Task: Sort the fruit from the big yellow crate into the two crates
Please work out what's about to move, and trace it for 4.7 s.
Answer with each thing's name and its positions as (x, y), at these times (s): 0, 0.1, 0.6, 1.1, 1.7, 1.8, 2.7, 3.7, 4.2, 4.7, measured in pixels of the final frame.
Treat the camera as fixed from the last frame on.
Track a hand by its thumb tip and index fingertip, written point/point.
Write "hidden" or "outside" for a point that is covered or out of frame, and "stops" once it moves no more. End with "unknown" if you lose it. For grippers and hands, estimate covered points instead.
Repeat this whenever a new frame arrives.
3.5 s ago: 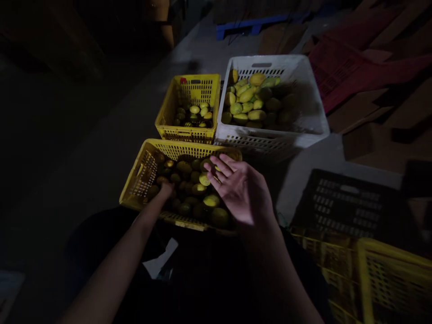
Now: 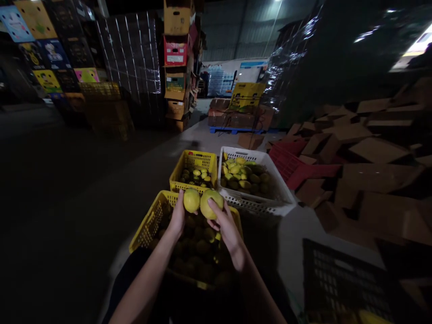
left hand: (185, 189)/(193, 195) (186, 189)/(194, 195) (191, 190)/(199, 199) (189, 190)/(200, 200) (188, 191)/(198, 201) (188, 191)/(197, 201) (199, 204)/(191, 187) (183, 195)/(183, 190) (196, 202)/(195, 200) (187, 192)/(195, 198)
right hand: (208, 199)/(210, 196) (212, 197)/(211, 196) (216, 193)/(206, 200) (215, 196)/(207, 200) (216, 195)/(209, 200) (217, 195)/(209, 199) (208, 203)/(225, 191) (220, 201)/(220, 192) (206, 200)/(204, 196) (215, 197)/(207, 199)

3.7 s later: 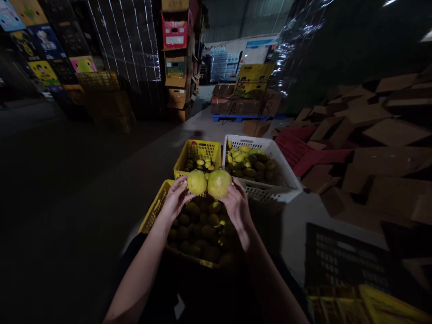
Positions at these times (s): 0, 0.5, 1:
small yellow papaya: (197, 182) (193, 190) (197, 192)
plump yellow-green papaya: (219, 184) (214, 191) (215, 195)
left hand: (189, 182)/(188, 177) (202, 188)/(201, 187) (193, 180)/(201, 185)
right hand: (227, 186)/(226, 178) (212, 186)/(210, 183) (221, 184)/(213, 186)

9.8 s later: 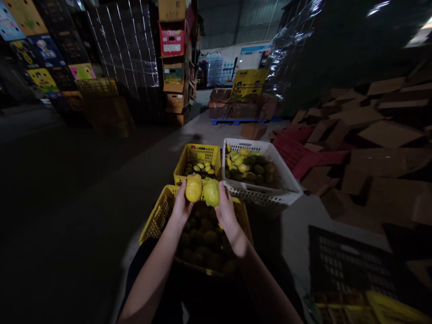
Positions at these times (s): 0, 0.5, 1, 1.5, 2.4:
golden yellow papaya: (194, 188) (189, 193) (185, 192) (188, 193) (183, 186)
left hand: (186, 180)/(193, 177) (181, 183)/(190, 180) (178, 180)/(188, 182) (180, 186)/(190, 185) (192, 184)/(177, 181)
right hand: (219, 182)/(215, 184) (215, 185)/(207, 190) (210, 182)/(202, 189) (212, 185)/(210, 187) (207, 192)/(211, 184)

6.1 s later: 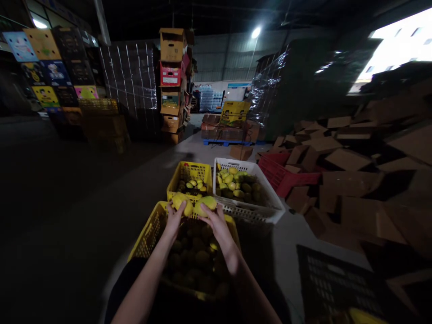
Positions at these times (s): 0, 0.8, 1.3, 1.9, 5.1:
golden yellow papaya: (182, 203) (185, 200) (166, 206) (154, 213) hidden
light green papaya: (206, 205) (204, 202) (190, 230) (192, 181) hidden
left hand: (184, 201)/(178, 199) (189, 210)/(183, 193) (160, 198)/(171, 193) (149, 206)/(155, 201) unknown
right hand: (203, 207)/(208, 200) (201, 209)/(207, 194) (192, 217)/(186, 223) (199, 203)/(195, 204) (239, 210)/(234, 206)

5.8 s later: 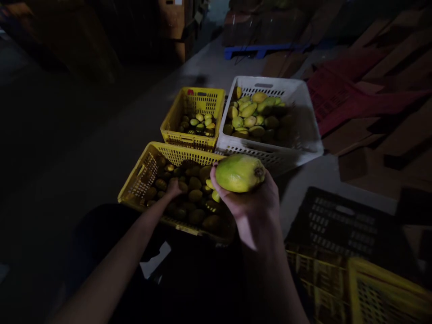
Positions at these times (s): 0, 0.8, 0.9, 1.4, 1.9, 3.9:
large green papaya: (240, 173) (201, 179) (200, 177) (190, 160) (171, 170) hidden
pale yellow-green papaya: hidden (159, 152) (161, 151) (157, 154) (144, 162) hidden
left hand: (188, 189)/(183, 179) (152, 154)/(163, 144) (152, 152)/(163, 141) (143, 140)/(158, 137) (133, 143)/(144, 140) (135, 169)/(148, 162)
right hand: (255, 163)/(248, 161) (208, 159)/(198, 163) (209, 157)/(201, 161) (197, 148)/(197, 148) (177, 156)/(176, 153) unknown

